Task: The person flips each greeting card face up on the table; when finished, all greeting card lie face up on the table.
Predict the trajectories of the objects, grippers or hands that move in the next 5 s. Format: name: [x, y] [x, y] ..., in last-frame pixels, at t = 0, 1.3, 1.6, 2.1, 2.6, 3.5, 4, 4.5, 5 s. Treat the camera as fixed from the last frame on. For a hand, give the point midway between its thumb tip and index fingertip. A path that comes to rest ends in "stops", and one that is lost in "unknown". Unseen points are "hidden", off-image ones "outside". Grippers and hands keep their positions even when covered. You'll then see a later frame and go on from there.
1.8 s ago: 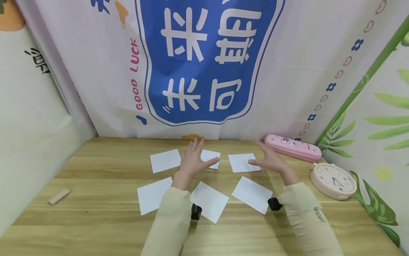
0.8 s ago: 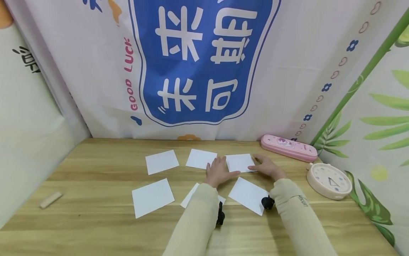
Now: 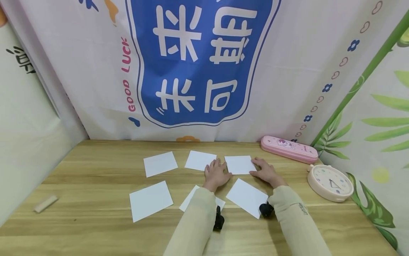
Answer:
greeting card with blossom print: [240, 165] [239, 166] [239, 166] [239, 164] [234, 163] [236, 155] [240, 154] [240, 159] [240, 163]
left hand: [223, 167] [220, 164] [220, 165] [218, 164] [214, 160] [217, 155] [222, 156] [223, 161] [224, 166]
right hand: [245, 165] [244, 164] [242, 160] [246, 156] [241, 154] [245, 155] [248, 156] [247, 163] [246, 165]

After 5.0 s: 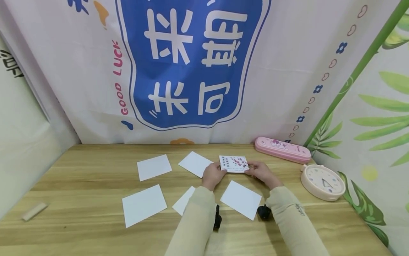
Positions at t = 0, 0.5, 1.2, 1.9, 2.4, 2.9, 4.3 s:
left hand: [219, 168] [218, 168] [217, 166] [203, 154] [178, 153] [175, 160] [177, 164]
right hand: [241, 167] [240, 166] [241, 164] [226, 156] [206, 161] [199, 167] [199, 167]

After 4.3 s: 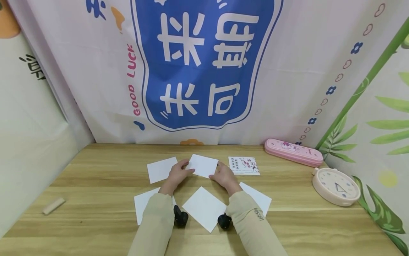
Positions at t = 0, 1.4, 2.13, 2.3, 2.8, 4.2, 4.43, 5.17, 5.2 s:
left hand: [186, 164] [181, 162] [180, 157] [181, 158] [183, 158] [189, 164] [189, 166] stops
right hand: [209, 168] [208, 163] [208, 159] [209, 160] [211, 158] [213, 164] [213, 166] stops

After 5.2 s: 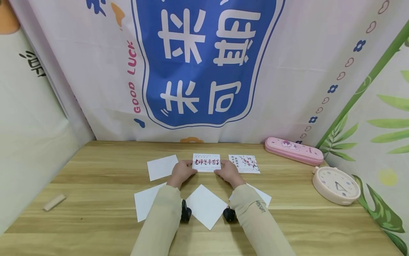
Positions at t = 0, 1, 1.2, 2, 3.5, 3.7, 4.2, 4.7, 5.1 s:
left hand: [189, 166] [185, 157] [180, 153] [143, 158] [143, 170] stops
right hand: [212, 165] [207, 155] [202, 150] [178, 159] [170, 174] [170, 175] [170, 175] [171, 178] [172, 178]

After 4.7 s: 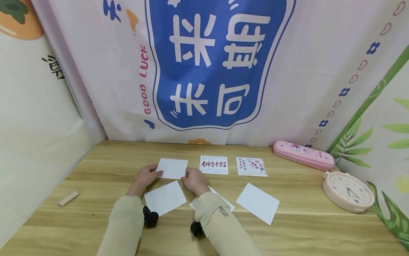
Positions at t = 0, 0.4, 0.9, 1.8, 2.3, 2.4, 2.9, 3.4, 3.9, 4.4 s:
left hand: [154, 168] [153, 168] [153, 168] [154, 159] [156, 162] [155, 162] [156, 167] stops
right hand: [179, 178] [179, 178] [179, 175] [184, 160] [185, 162] [185, 162] [179, 170] [179, 171] [182, 168] [182, 169]

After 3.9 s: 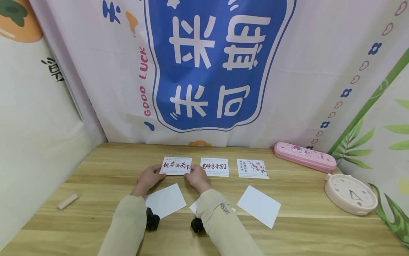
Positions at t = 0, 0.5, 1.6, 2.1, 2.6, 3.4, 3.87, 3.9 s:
left hand: [159, 169] [159, 170] [167, 162] [207, 171] [224, 184] [234, 205] [233, 209] [233, 209]
right hand: [182, 170] [182, 171] [200, 165] [241, 179] [266, 195] [264, 206] [262, 201] [262, 200]

